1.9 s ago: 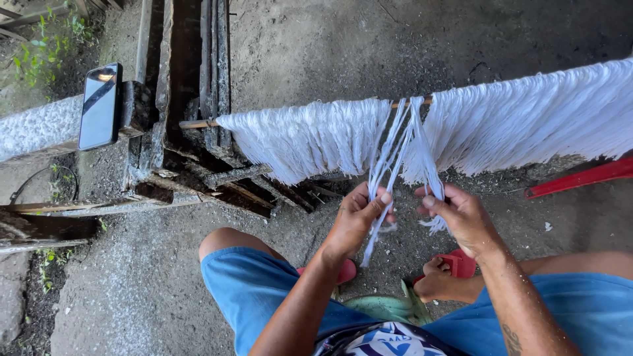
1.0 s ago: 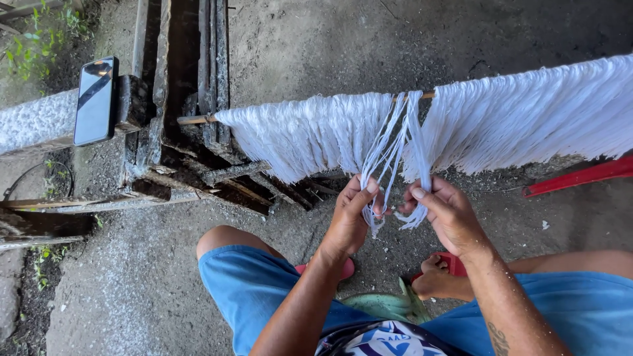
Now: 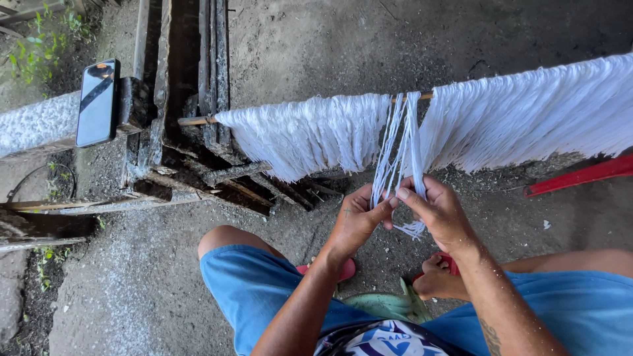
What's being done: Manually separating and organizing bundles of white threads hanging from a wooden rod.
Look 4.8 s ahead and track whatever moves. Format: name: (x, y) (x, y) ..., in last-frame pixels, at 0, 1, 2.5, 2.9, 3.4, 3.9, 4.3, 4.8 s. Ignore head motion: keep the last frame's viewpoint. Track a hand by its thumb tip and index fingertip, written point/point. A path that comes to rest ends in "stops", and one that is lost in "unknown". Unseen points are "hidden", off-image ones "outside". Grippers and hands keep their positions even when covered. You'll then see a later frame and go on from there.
bundle of white threads: (405, 150) (402, 154) (402, 158) (398, 161) (399, 163) (404, 159) (419, 152) (467, 143)
left hand: (401, 200)/(397, 202) (389, 211)/(391, 211) (355, 204)/(363, 210) (368, 204)/(370, 207) (387, 201)/(380, 199) (395, 203)/(398, 202) (378, 224)/(393, 246) (390, 216)/(390, 213)
right hand: (398, 190)/(398, 187) (398, 192)/(396, 191) (403, 181)/(412, 183) (388, 204)/(383, 199) (395, 212)/(387, 229) (395, 213)/(392, 235) (413, 190)/(404, 201) (478, 176)/(471, 187)

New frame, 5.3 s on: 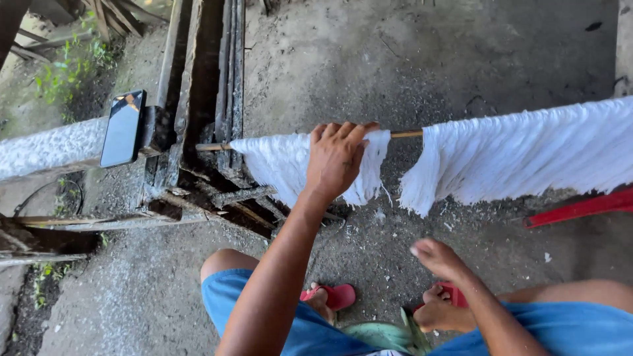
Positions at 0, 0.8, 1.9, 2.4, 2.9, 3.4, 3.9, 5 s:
bundle of white threads: (423, 173) (424, 154) (434, 162) (446, 187) (438, 187) (436, 187) (431, 187) (428, 187)
left hand: (369, 144)/(369, 132) (387, 147)/(370, 133) (422, 204)/(432, 176) (385, 204)/(388, 202) (438, 209)/(436, 204) (440, 231)/(435, 220) (422, 237)/(418, 237) (424, 240)/(426, 235)
right hand: (416, 254)/(415, 246) (433, 135)/(435, 142) (402, 211)/(398, 215) (440, 244)/(447, 256) (449, 216)/(435, 216) (428, 219)/(430, 225) (456, 223)/(454, 228) (437, 226)/(437, 225)

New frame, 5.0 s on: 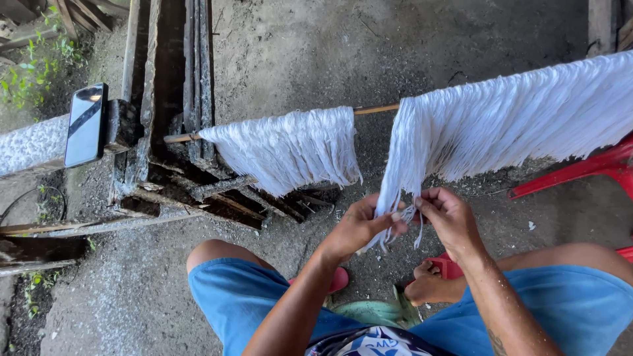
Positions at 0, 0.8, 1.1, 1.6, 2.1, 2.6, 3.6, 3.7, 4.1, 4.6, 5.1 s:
left hand: (400, 214)/(403, 209) (412, 200)/(405, 205) (408, 201)/(401, 209) (400, 202)/(398, 203) (386, 202)/(390, 199) (396, 208)/(396, 204) (423, 215)/(418, 219) (409, 211)/(402, 215) (395, 211)/(388, 217) (380, 221)/(380, 230) (409, 214)/(405, 213)
right hand: (416, 200)/(416, 199) (407, 193)/(406, 194) (407, 195)/(407, 201) (423, 196)/(417, 198) (428, 204)/(421, 203) (391, 221)/(387, 204) (403, 228)/(399, 236) (408, 222)/(404, 227) (424, 212)/(418, 212) (450, 211)/(441, 206) (414, 247)/(405, 245)

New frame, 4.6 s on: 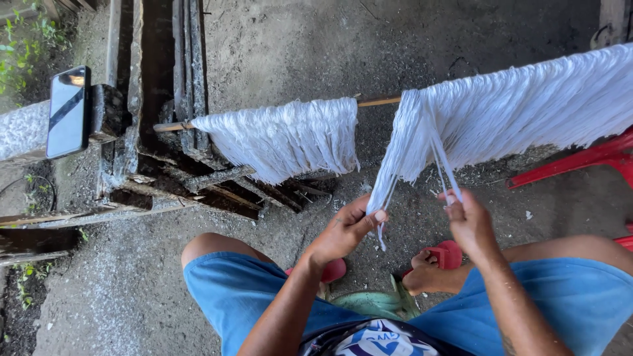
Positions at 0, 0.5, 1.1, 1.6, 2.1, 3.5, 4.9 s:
left hand: (383, 215)/(383, 224) (413, 208)/(408, 207) (408, 223)/(407, 217) (412, 231)/(409, 223) (393, 193)/(391, 194) (344, 171)/(350, 176) (392, 205)/(392, 224)
right hand: (453, 204)/(444, 198) (415, 240)/(406, 237) (429, 204)/(427, 204) (396, 187)/(394, 190) (395, 191)/(397, 186) (444, 162)/(447, 169) (384, 185)/(388, 190)

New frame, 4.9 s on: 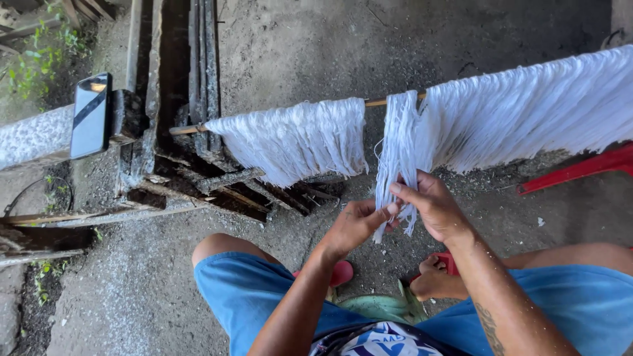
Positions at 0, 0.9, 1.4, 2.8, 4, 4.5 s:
bundle of white threads: (402, 158) (402, 155) (408, 155) (411, 154) (417, 151) (416, 157)
left hand: (398, 206)/(397, 224) (378, 223)/(385, 230) (385, 184)/(387, 184) (362, 216)/(364, 215) (365, 222)/(370, 238) (370, 229)/(382, 243)
right hand: (390, 186)/(394, 191) (399, 184)/(395, 183) (388, 194)/(394, 193) (415, 184)/(419, 183) (427, 185)/(422, 187) (415, 188)/(422, 200)

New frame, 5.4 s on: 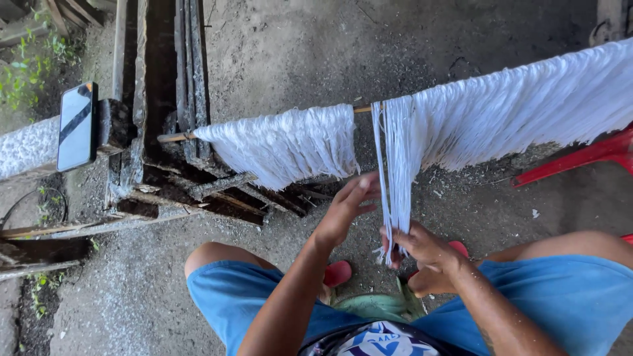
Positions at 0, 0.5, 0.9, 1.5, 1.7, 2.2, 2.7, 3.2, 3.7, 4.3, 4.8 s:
bundle of white threads: (397, 173) (393, 161) (395, 157) (398, 158) (391, 156) (392, 156) (396, 157) (395, 158) (398, 159) (387, 153) (387, 156)
left hand: (367, 179)/(377, 174) (407, 182)/(405, 183) (384, 182)/(381, 182) (388, 193)/(385, 192) (392, 193)/(388, 191) (367, 187)/(362, 186) (396, 189)/(397, 191) (396, 186)/(397, 189) (385, 190)/(389, 193) (393, 194)/(385, 198) (376, 180)/(377, 186)
right hand: (383, 224)/(385, 249) (408, 172)/(400, 168) (413, 173)/(410, 170) (404, 179)/(410, 182) (390, 184)/(390, 180) (406, 201)/(397, 206) (398, 212)/(403, 213) (387, 197)/(393, 198) (415, 193)/(409, 191) (381, 174)/(387, 179) (381, 171)/(381, 172)

